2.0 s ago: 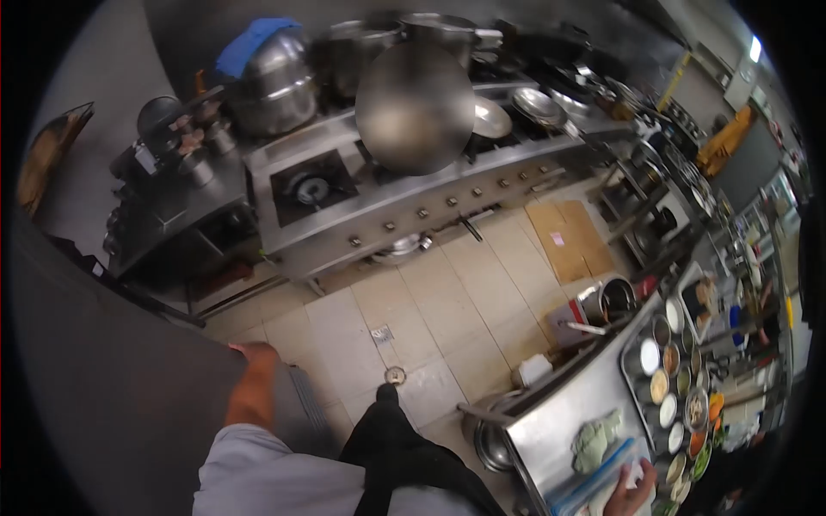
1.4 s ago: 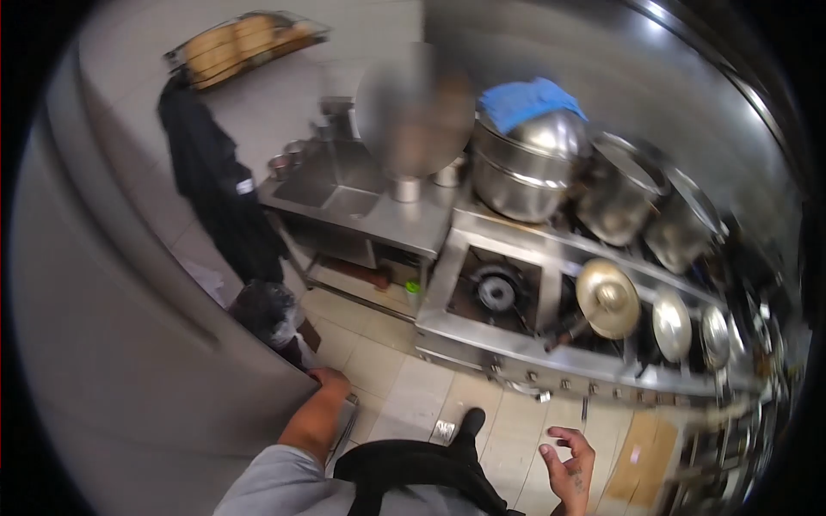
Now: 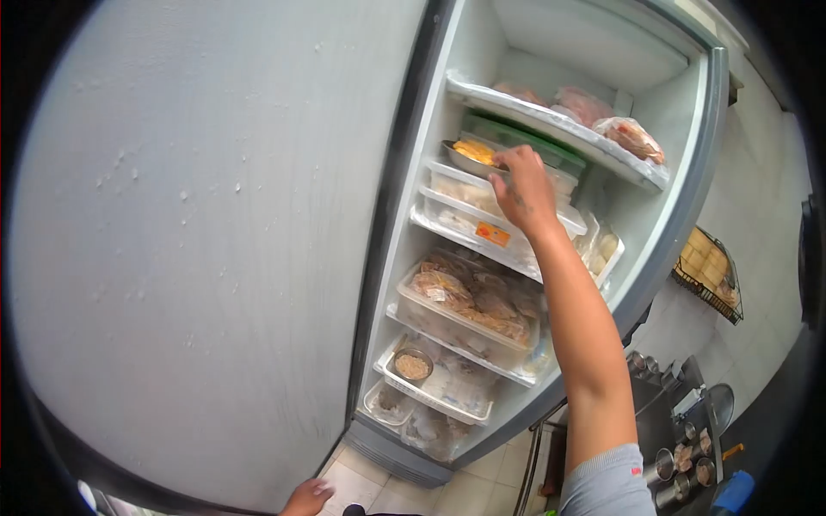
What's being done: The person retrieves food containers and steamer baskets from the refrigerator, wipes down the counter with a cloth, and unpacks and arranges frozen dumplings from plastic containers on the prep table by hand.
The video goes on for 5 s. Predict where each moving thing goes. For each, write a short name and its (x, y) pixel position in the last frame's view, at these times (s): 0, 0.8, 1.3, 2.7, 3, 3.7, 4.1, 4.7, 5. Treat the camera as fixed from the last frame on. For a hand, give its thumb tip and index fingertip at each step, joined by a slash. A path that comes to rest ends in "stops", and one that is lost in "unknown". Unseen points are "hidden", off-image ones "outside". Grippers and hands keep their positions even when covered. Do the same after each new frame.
grey freezer door: (206, 252) (223, 204) stops
steel bowl of yellow rolls: (474, 157) (496, 164) (499, 296) (466, 381) (460, 382) (456, 406) (476, 446) (528, 351) (518, 309)
white plastic basket: (439, 381) (439, 381) (439, 381) (438, 383) (435, 386) (428, 396) (428, 425) (480, 336) (476, 310)
left hand: (335, 489)/(325, 479) (428, 275)/(433, 273) (454, 281)/(458, 286) (391, 376)/(385, 377) (393, 372)/(393, 375) (373, 401)/(377, 394) (347, 428)/(360, 417) (400, 315)/(415, 310) (410, 274)/(422, 279)
right hand: (495, 175)/(499, 159) (499, 163)/(512, 161) (510, 319)/(516, 314) (460, 401)/(460, 397) (465, 399)/(473, 396) (482, 437)/(486, 439) (508, 480)/(514, 479) (569, 376)/(569, 385) (560, 338)/(559, 346)

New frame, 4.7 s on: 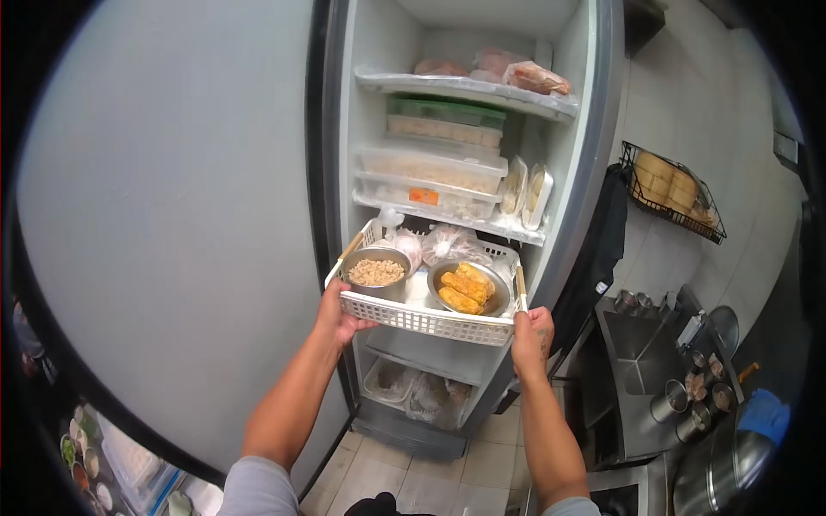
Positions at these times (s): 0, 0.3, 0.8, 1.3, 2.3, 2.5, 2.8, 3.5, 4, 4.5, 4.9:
grey freezer door: (174, 232) (174, 232) (174, 232) (174, 232) (174, 232) (174, 232) (174, 232) (174, 232) (174, 232) (270, 412) (394, 393)
steel bowl of yellow rolls: (467, 289) (458, 257) (448, 243) (453, 241) (433, 234) (433, 234) hidden hidden hidden hidden hidden
white plastic basket: (426, 286) (424, 266) (421, 254) (425, 253) (422, 253) (422, 253) (422, 253) (422, 253) (422, 253) hidden hidden
clear tub of loose frozen dumplings: (430, 169) (430, 169) (430, 169) (430, 169) (419, 168) (421, 142) (425, 132) outside outside outside outside
clear lid with white label: (432, 155) (432, 155) (432, 155) (432, 155) (422, 157) (422, 126) (436, 118) outside outside outside outside
left hand: (349, 280)/(368, 277) (359, 248)/(375, 252) (357, 237)/(372, 245) (366, 220)/(366, 245) (340, 375)/(341, 373) (356, 339)/(358, 332) (317, 380)/(320, 372) outside unknown
right hand: (521, 309)/(525, 318) (507, 276)/(509, 285) (498, 260)/(499, 267) (498, 255)/(498, 269) (426, 160)/(464, 155) (428, 132)/(469, 129) (455, 126)/(488, 120) outside outside outside outside/(380, 499)

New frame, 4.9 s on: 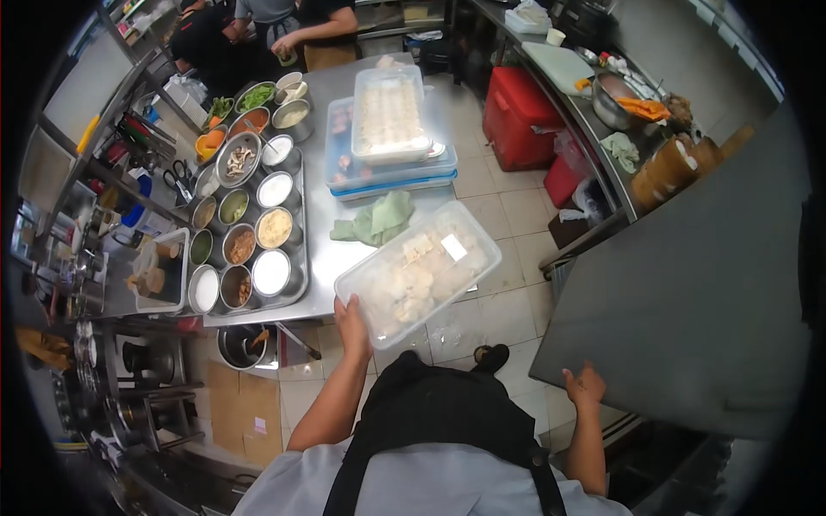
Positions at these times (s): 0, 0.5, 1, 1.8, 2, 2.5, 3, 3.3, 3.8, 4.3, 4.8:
grey freezer door: (684, 310) (682, 283) (687, 253) hidden hidden hidden hidden hidden hidden hidden hidden
clear tub of loose frozen dumplings: (417, 276) (416, 264) (414, 261) (423, 258) (426, 255) (430, 256) (419, 255) (425, 264) (425, 264) (437, 251) (437, 218)
clear lid with white label: (418, 272) (428, 259) (425, 251) (435, 240) (441, 234) (443, 233) (435, 232) (428, 168) (432, 39) (400, 44) (382, 63)
left hand: (355, 296)/(350, 284) (360, 291)/(352, 290) (361, 290)/(351, 292) (369, 278)/(353, 282) (409, 247)/(357, 264) (425, 231)/(371, 240) (369, 282)/(356, 289) (328, 285)/(313, 290) (425, 349)/(424, 347) (415, 312)/(411, 321) (468, 283)/(466, 290)
right hand: (563, 373)/(582, 361) (623, 370)/(638, 363) (598, 307)/(603, 303) (457, 195)/(465, 182) (456, 193)/(465, 181) (455, 195)/(463, 179) (448, 164)/(446, 171) (457, 118)/(451, 125) (475, 35)/(471, 40) (431, 37)/(428, 38) (416, 55)/(423, 55)

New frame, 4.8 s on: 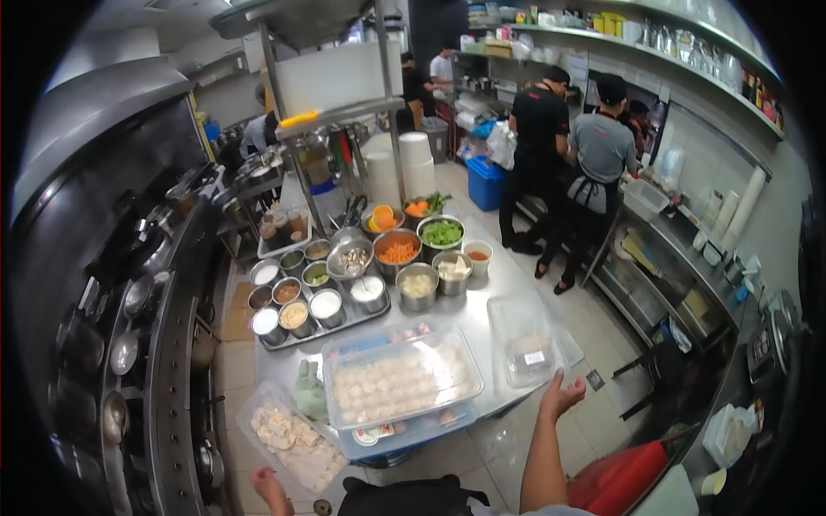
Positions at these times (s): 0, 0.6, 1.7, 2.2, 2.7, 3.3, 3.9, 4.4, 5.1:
lidded clear tub of dumpling rows: (401, 378) (406, 374) (417, 366) stops
large blue-rimmed container: (398, 400) (399, 398) (412, 381) stops
clump of frozen dumplings: (275, 427) (275, 427) (275, 427) (275, 427) (287, 432) (296, 437) (307, 428) (285, 423) (287, 423)
clear plastic liner sheet: (304, 458) (304, 458) (304, 458) (304, 458) (304, 458) (304, 458) (304, 458) (284, 427) (291, 428)
left hand: (265, 463)/(264, 462) (334, 404)/(338, 398) (280, 461)/(275, 460) (266, 453)/(258, 454) (274, 445)/(270, 416) (269, 445)/(274, 425) (266, 440)/(270, 419) (252, 400)/(253, 397) (252, 400)/(254, 396)
right hand: (558, 372)/(568, 378) (459, 415)/(473, 396) (497, 383)/(501, 379) (398, 443)/(399, 436) (296, 442)/(289, 427) (305, 435)/(294, 425) (286, 434)/(282, 413) (275, 416)/(288, 411) (279, 412)/(286, 413)

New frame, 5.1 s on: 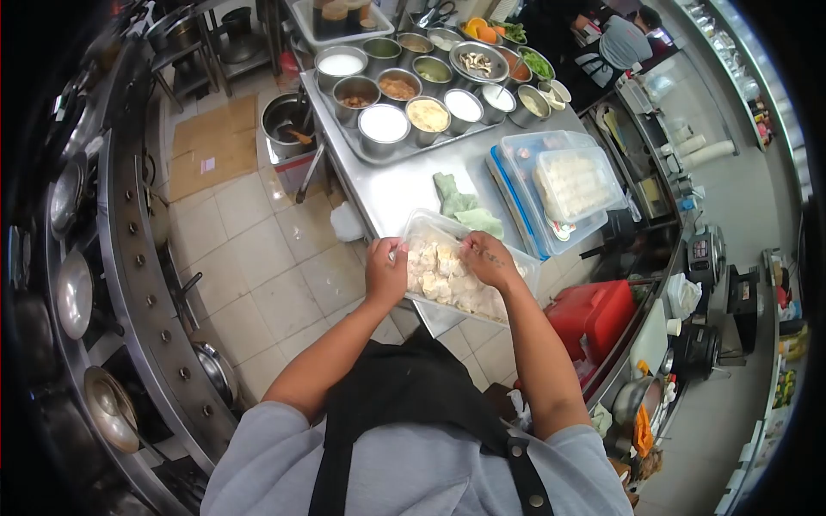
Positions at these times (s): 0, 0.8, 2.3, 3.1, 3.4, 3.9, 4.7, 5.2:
clump of frozen dumplings: (448, 262) (457, 274) (496, 270) (507, 288) (546, 312) (556, 346) (585, 299) (615, 261)
clear plastic liner sheet: (430, 268) (427, 266) (445, 260) (415, 258) (414, 253) (414, 253) hidden hidden
left hand: (404, 245)/(400, 238) (445, 243)/(445, 239) (475, 245)/(466, 218) (403, 234)/(399, 199) (491, 282)/(493, 259) (528, 293)/(528, 274) (614, 291)/(613, 294) (655, 263)/(659, 272)
right hand: (464, 247)/(467, 247) (475, 292)/(481, 265) (510, 253)/(506, 254) (529, 267)/(508, 264) (573, 293)/(545, 284) (587, 334)/(567, 324) (624, 311)/(610, 311) (662, 267)/(663, 269)

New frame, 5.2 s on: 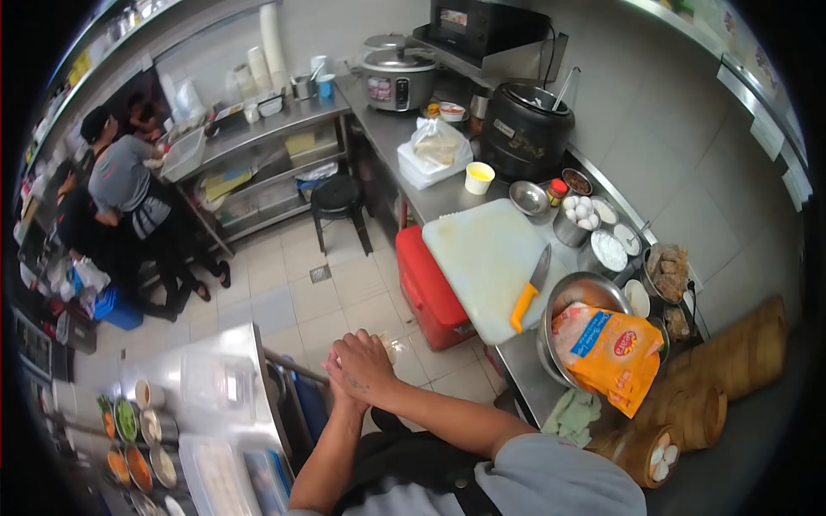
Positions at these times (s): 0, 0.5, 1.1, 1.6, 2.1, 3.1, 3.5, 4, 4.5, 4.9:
clump of frozen dumplings: (337, 402) (315, 288) (277, 257) (270, 278) (236, 349) (193, 508) (180, 495) (167, 455) (195, 475) (172, 500)
empty shallow steel bowl: (528, 197) (528, 197) (531, 200) hidden hidden (233, 498) stops
left hand: (328, 351)/(348, 336) (288, 280)/(308, 273) (250, 256)/(268, 249) (242, 282)/(257, 273) unknown
right hand: (332, 362)/(339, 346) (419, 200)/(423, 193) (524, 205)/(526, 202) (507, 194)/(519, 194) unknown

